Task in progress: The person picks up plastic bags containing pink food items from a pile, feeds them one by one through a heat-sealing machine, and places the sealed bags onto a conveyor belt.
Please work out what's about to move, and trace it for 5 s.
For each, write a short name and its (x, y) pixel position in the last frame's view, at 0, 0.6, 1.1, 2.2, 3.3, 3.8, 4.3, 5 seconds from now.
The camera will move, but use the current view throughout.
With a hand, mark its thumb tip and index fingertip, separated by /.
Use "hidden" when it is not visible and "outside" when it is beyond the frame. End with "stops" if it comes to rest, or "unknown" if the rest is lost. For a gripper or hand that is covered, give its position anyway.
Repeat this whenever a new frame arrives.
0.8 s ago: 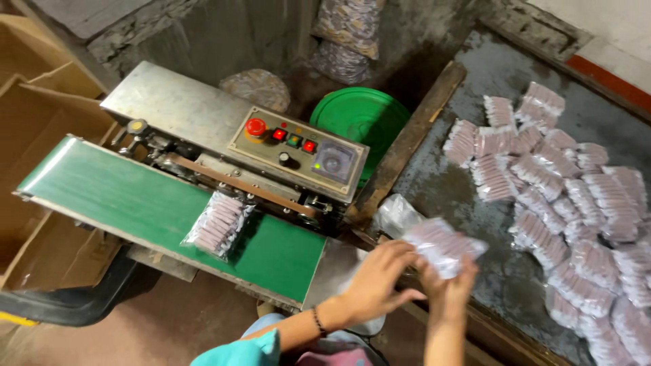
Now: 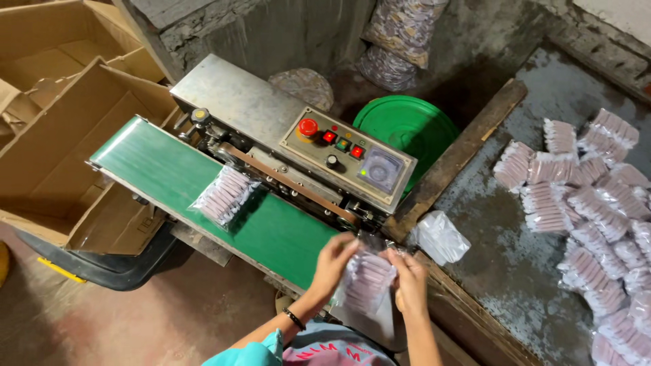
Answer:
clear bag of pink food sticks: (366, 282) (365, 270) (340, 253) (308, 221) (133, 239) stops
clear bag of pink food sticks: (514, 165) (514, 165) (514, 165) (489, 210) (475, 272) (495, 297) (391, 350) (338, 306)
left hand: (355, 245)/(355, 236) (366, 242)/(360, 248) (341, 229)/(335, 233) (301, 242)/(291, 230) (350, 301)/(360, 292) (433, 295)/(433, 280) (403, 282)/(410, 287) (346, 264)/(353, 242)
right hand: (389, 253)/(383, 253) (381, 238)/(383, 240) (371, 233)/(368, 236) (466, 226)/(478, 177) (461, 272)/(476, 256) (461, 299)/(503, 287) outside/(449, 312) (369, 279)/(371, 271)

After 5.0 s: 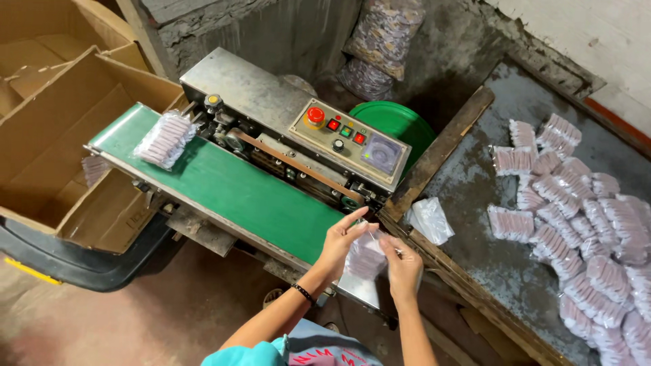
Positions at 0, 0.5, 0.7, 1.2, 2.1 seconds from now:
clear bag of pink food sticks: (366, 255) (356, 265) (362, 263) (339, 233) (309, 217)
left hand: (367, 224)/(368, 208) (360, 230)/(362, 234) (365, 240)/(358, 236) (337, 215)/(334, 214) (261, 204)/(255, 200)
right hand: (382, 241)/(383, 236) (383, 232)/(381, 237) (381, 231)/(383, 235) (366, 210)/(368, 213) (607, 306)/outside

